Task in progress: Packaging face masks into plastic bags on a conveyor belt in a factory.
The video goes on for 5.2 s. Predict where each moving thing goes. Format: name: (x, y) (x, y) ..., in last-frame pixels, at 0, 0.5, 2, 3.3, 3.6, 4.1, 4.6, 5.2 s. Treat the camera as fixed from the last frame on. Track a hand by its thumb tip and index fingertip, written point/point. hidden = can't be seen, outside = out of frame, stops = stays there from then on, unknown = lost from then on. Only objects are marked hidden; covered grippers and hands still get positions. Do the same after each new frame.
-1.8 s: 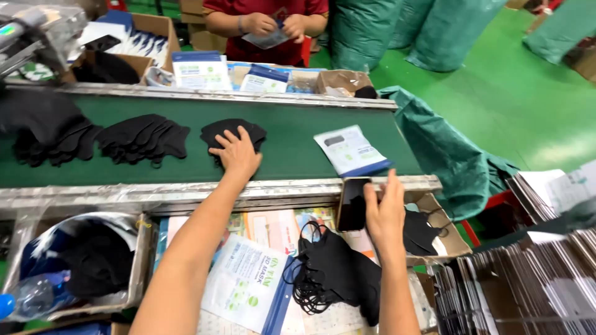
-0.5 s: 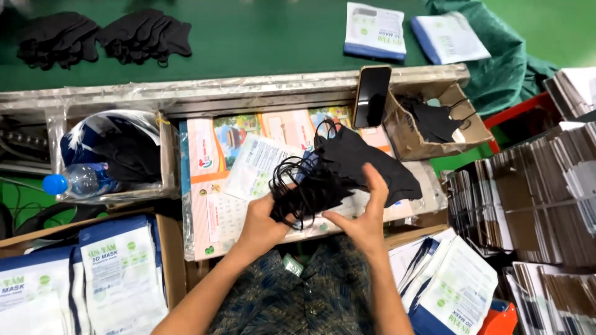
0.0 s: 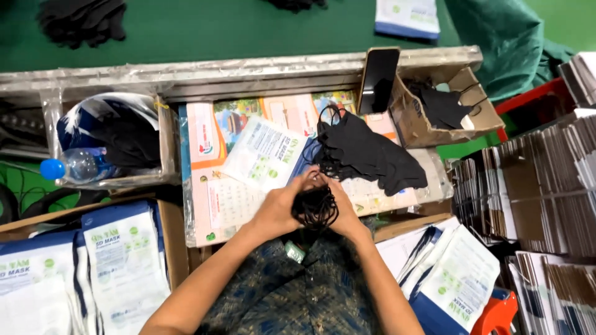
stack of black face masks: (314, 205) (379, 178) hidden hidden hidden hidden hidden hidden
white and blue mask bag: (270, 154) (257, 154) (323, 180) (299, 124) (387, 36) (394, 35) stops
bundle of white and blue mask bags: (458, 282) (458, 282) (458, 282) (458, 282) (458, 282) (458, 282) (464, 290) (478, 309)
left hand: (311, 213)/(310, 173) (306, 178)/(295, 165) (341, 181)/(340, 158) (306, 77)/(299, 84) (307, 100)/(295, 62) (420, 276)/(424, 270) (455, 300)/(446, 286) (479, 304)/(483, 274)
right hand: (308, 208)/(318, 169) (359, 186)/(372, 174) (343, 180)/(343, 166) (347, 115)/(349, 115) (426, 104)/(427, 93) (477, 296)/(505, 304) (468, 290)/(473, 285) (554, 296)/(556, 297)

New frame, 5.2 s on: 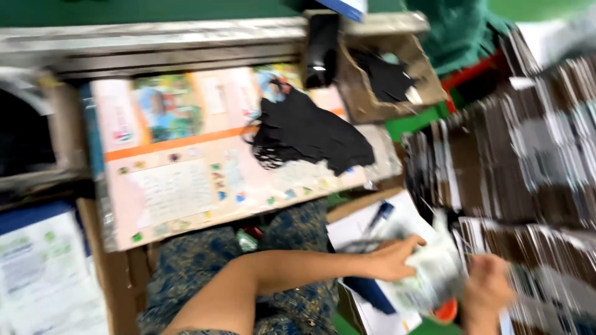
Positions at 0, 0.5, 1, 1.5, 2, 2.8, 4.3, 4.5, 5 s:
bundle of white and blue mask bags: (414, 277) (205, 155) (129, 117) (143, 128) stops
yellow rubber band: hidden hidden outside (24, 87) stops
stack of black face masks: outside outside outside outside outside (202, 169) (203, 235) (211, 187) (249, 189)
left hand: (414, 273)/(420, 245) (170, 160)/(171, 147) (103, 171)/(72, 150) outside outside (220, 215)/(216, 166) (222, 234)/(230, 187) (210, 177)/(211, 144) (189, 115)/(189, 116)
right hand: (480, 261)/(481, 262) (390, 125)/(391, 127) outside (183, 102)/(180, 94) (247, 89)/(263, 52) (261, 168)/(269, 150) (222, 214)/(227, 169) (226, 207)/(230, 183) (256, 189)/(276, 160)

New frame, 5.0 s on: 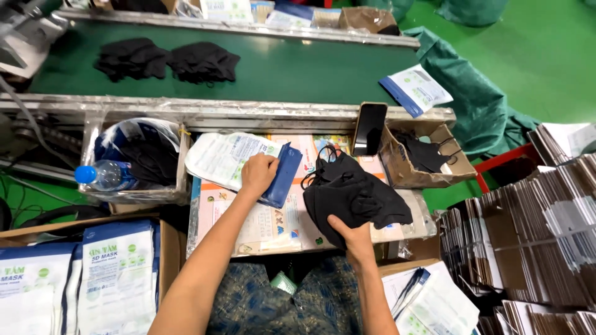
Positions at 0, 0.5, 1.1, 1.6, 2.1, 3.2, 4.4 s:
stack of black face masks: (339, 207) (332, 213) (332, 224) hidden hidden hidden hidden
white and blue mask bag: (247, 167) (310, 241) (295, 230) (251, 184) (247, 160) (342, 83) (361, 57)
stack of black face masks: (133, 59) (133, 59) (133, 59) (133, 59) (133, 59) (133, 59) (370, 180)
left hand: (277, 161)/(276, 163) (305, 205)/(304, 178) (319, 248)/(320, 196) (290, 194)/(289, 182) (279, 182)/(278, 177) (255, 79)/(230, 45) (281, 195)/(285, 186)
right hand: (330, 218)/(344, 199) (324, 222)/(334, 207) (327, 240)/(330, 230) (292, 195)/(291, 177) (288, 185)/(291, 181) (379, 109)/(369, 118) (365, 182)/(375, 168)

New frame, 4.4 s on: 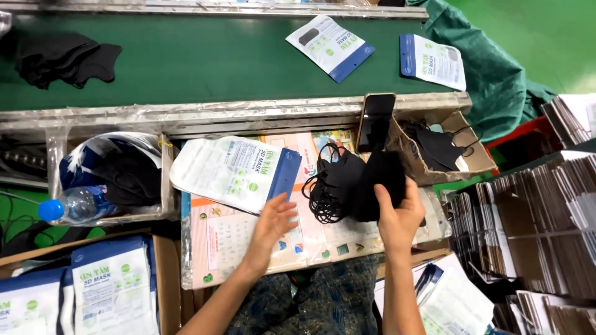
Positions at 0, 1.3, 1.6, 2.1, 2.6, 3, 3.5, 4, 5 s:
stack of black face masks: (380, 184) (323, 271) (350, 210) (320, 186) hidden hidden hidden hidden hidden
white and blue mask bag: hidden hidden (233, 181) (256, 183) (297, 195) (305, 208) (321, 190) (346, 77) (391, 59)
stack of black face masks: (68, 60) (68, 60) (68, 60) (68, 60) (68, 60) (68, 60) (68, 60) (68, 60) (327, 205)
left hand: (280, 213)/(284, 196) (313, 256)/(333, 229) (283, 182)/(274, 173) (282, 186)/(282, 187) (323, 210)/(321, 179) (320, 208)/(318, 190) (324, 187)/(319, 183) (212, 59)/(167, 21) (297, 206)/(290, 167)
right hand: (375, 190)/(385, 172) (314, 252)/(318, 220) (335, 226)/(345, 208) (308, 197)/(315, 185) (332, 212)/(331, 204) (332, 214)/(329, 201) (336, 185)/(341, 184) (378, 90)/(370, 93) (341, 198)/(343, 168)

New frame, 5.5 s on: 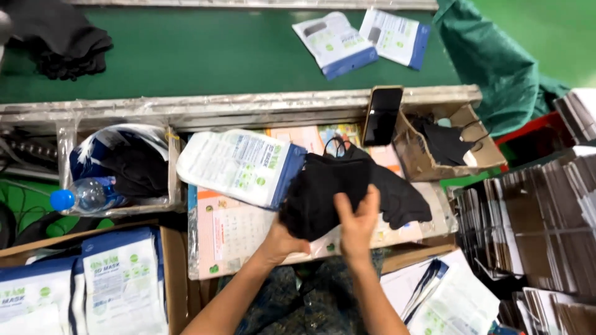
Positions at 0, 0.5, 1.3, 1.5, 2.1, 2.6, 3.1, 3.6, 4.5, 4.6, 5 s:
stack of black face masks: (324, 194) (303, 232) (350, 195) (355, 198) (313, 193) (341, 199) hidden hidden hidden hidden hidden
white and blue mask bag: hidden hidden (242, 169) (246, 167) (301, 162) (325, 197) (337, 203) (338, 200) (339, 42) stops
left hand: (312, 235)/(302, 191) (305, 242)/(289, 199) (307, 178)/(299, 165) (295, 166)/(291, 162) (295, 177)/(300, 145) (341, 219)/(345, 170) (343, 202)/(344, 189) (346, 195)/(344, 190) (338, 214)/(338, 195) (346, 230)/(343, 201) (340, 233)/(337, 210)
right hand: (344, 196)/(362, 180) (312, 243)/(313, 214) (331, 216)/(340, 198) (348, 210)/(362, 190) (320, 197)/(325, 175) (342, 216)/(339, 201) (358, 212)/(353, 200) (359, 198)/(367, 187) (380, 163)/(390, 166) (372, 180)/(387, 181) (360, 193)/(372, 185)

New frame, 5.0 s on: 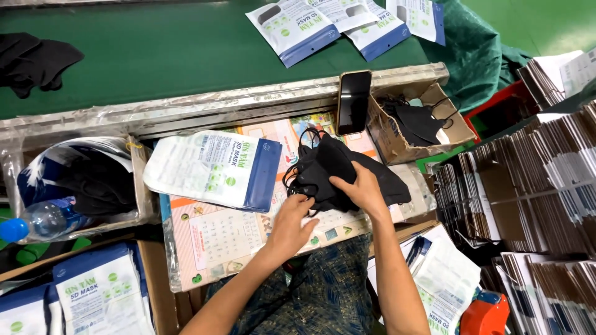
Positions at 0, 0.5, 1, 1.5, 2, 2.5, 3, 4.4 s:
stack of black face masks: (326, 172) (316, 186) (310, 217) (311, 215) (305, 212) (319, 196) (304, 197) (293, 195)
left hand: (316, 221)/(310, 199) (325, 218)/(317, 191) (317, 234)/(301, 199) (313, 229)/(310, 212) (302, 228)/(295, 194) (255, 204)/(290, 177) (305, 216)/(301, 179) (281, 186)/(294, 180)
right hand: (332, 179)/(343, 170) (331, 197)/(335, 179) (307, 237)/(313, 204) (306, 231)/(318, 181) (343, 221)/(335, 202) (354, 184)/(354, 162) (339, 197)/(341, 177) (303, 219)/(320, 178)

